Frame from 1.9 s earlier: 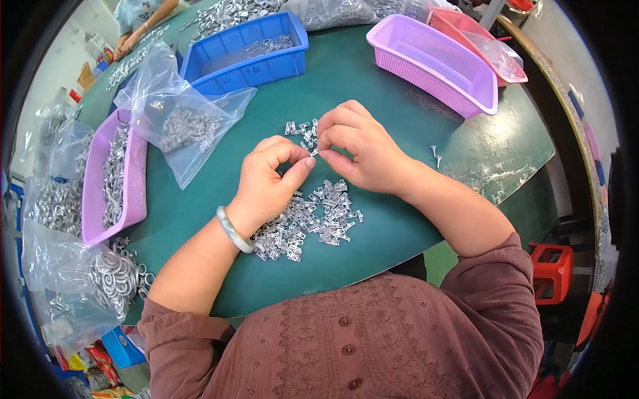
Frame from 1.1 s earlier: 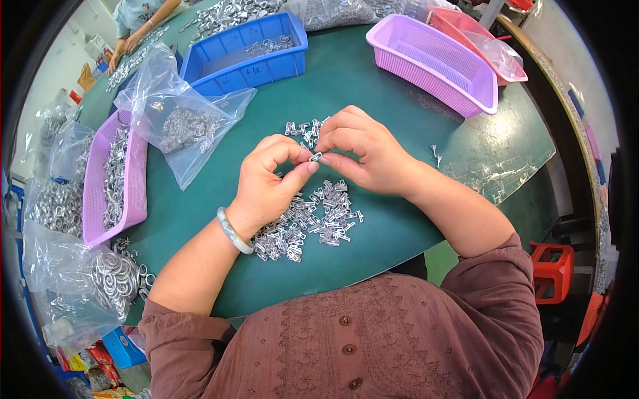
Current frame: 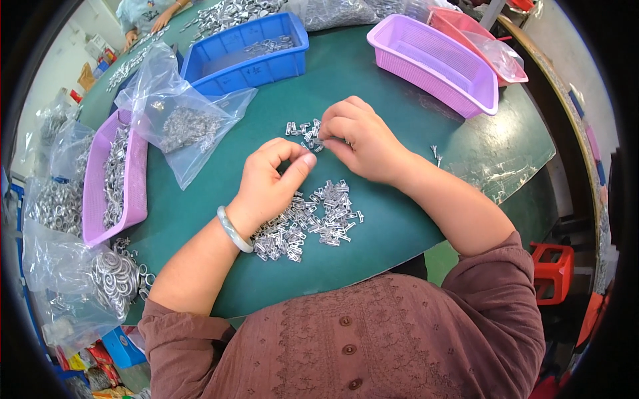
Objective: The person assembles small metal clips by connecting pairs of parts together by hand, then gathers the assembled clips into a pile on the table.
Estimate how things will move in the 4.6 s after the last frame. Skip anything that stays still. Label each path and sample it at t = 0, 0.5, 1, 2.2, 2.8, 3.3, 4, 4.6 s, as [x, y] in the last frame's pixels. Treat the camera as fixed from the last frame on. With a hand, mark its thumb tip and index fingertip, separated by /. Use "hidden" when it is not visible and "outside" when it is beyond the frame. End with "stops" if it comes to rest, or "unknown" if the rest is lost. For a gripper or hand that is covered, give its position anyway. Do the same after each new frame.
small silver metal clip: hidden hidden hidden [311, 145] [311, 151] [314, 151] [294, 27] hidden
small silver metal clip: hidden hidden hidden hidden [330, 169] [330, 169] [330, 169] [319, 164]
left hand: [309, 159]/[306, 162] [307, 157]/[304, 160] [309, 161]/[305, 158] [302, 152]/[302, 149] [309, 162]/[308, 155] [309, 159]/[307, 155] [304, 161]/[301, 162] [311, 169]/[307, 167]
right hand: [328, 141]/[326, 138] [328, 157]/[328, 148] [329, 160]/[327, 151] [326, 151]/[321, 147] [322, 151]/[321, 149] [325, 154]/[324, 149] [294, 31]/[294, 24] [334, 166]/[335, 160]

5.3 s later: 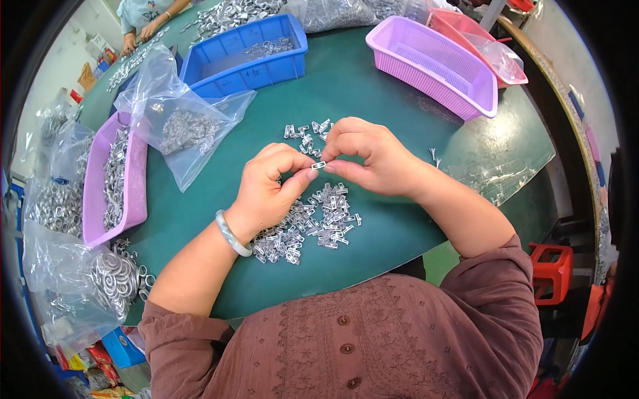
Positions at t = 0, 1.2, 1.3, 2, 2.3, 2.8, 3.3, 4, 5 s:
right hand: [333, 169]/[331, 162] [329, 160]/[328, 156] [329, 161]/[328, 157] [331, 165]/[331, 153] [332, 165]/[330, 153] [331, 157]/[328, 149] [322, 152]/[321, 148] [324, 157]/[318, 153] [324, 158]/[321, 155]

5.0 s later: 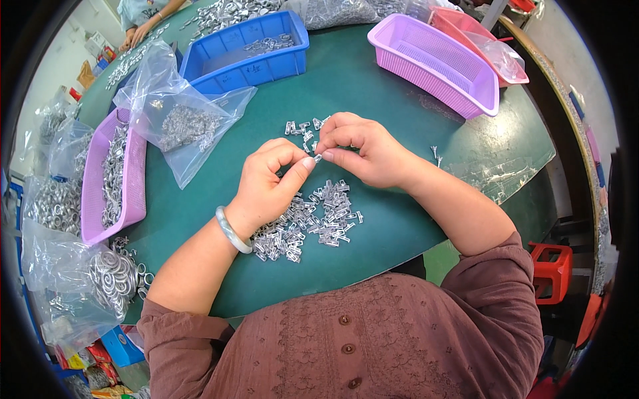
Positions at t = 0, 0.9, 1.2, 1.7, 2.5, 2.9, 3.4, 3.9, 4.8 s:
small silver metal clip: [318, 158] [319, 160] [318, 160] [317, 158] [318, 156] [316, 137] hidden hidden hidden
left hand: [309, 162]/[303, 168] [313, 167]/[308, 171] [311, 164]/[307, 171] [308, 164]/[305, 163] [307, 163]/[305, 161] [298, 156]/[295, 159] [292, 149]/[289, 152] [298, 154]/[296, 154] [306, 164]/[303, 165]
right hand: [326, 155]/[322, 152] [326, 156]/[322, 153] [326, 157]/[325, 154] [330, 161]/[330, 154] [329, 162]/[330, 155] [320, 134]/[320, 131] [307, 95]/[304, 88] [321, 145]/[319, 143] [329, 160]/[327, 155]

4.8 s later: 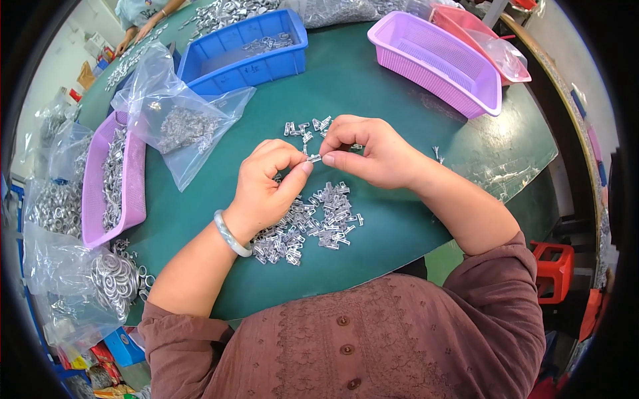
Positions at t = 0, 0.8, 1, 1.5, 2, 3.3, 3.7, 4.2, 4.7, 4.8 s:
right hand: [329, 162]/[327, 157] [327, 164]/[330, 161] [328, 162]/[330, 161] [327, 164]/[328, 163] [329, 165]/[330, 159] [318, 151]/[315, 150] [318, 153]/[317, 153] [318, 154]/[318, 155] [324, 148]/[322, 151] [324, 148]/[323, 152]

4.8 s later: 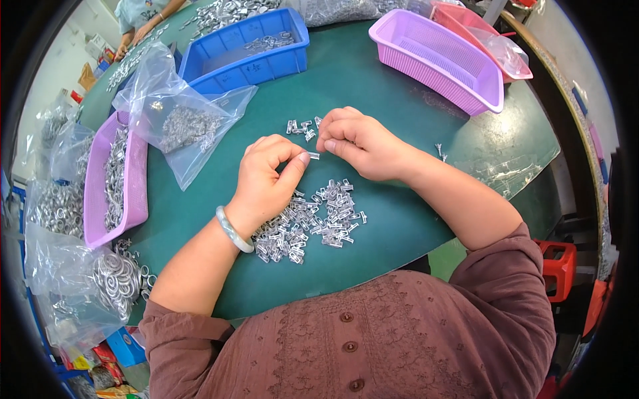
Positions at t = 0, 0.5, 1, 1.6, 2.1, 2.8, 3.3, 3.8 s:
small silver metal clip: [310, 135] [310, 135] [310, 135] [310, 135] [311, 138] [313, 149] [315, 152] [315, 155]
right hand: [327, 146]/[326, 149] [325, 160]/[328, 158] [327, 159]/[329, 157] [333, 158]/[329, 152] [320, 137]/[316, 136] [328, 140]/[328, 139] [325, 153]/[327, 152] [324, 155]/[327, 156]

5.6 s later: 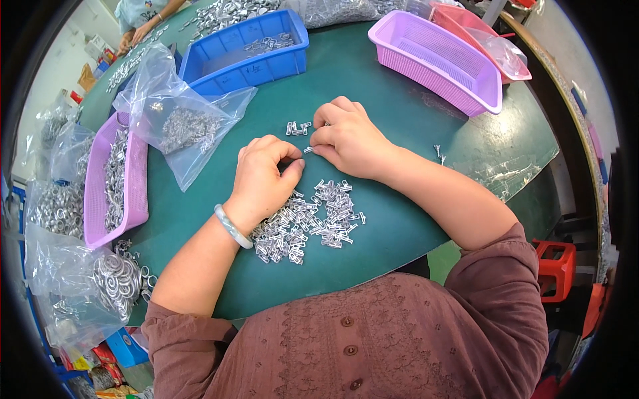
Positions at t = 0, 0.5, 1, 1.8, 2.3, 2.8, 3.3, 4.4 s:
small silver metal clip: hidden hidden hidden hidden hidden hidden [324, 134] [313, 155]
left hand: [297, 163]/[295, 158] [308, 165]/[304, 161] [312, 166]/[305, 163] [312, 166]/[310, 161] [312, 166]/[308, 164] [312, 169]/[305, 164] [322, 185]/[316, 181] [307, 161]/[311, 160]
right hand: [319, 149]/[318, 146] [323, 156]/[322, 153] [324, 158]/[326, 153] [326, 157]/[329, 152] [327, 159]/[328, 151] [332, 151]/[329, 143] [331, 137]/[330, 132] [325, 157]/[325, 150]

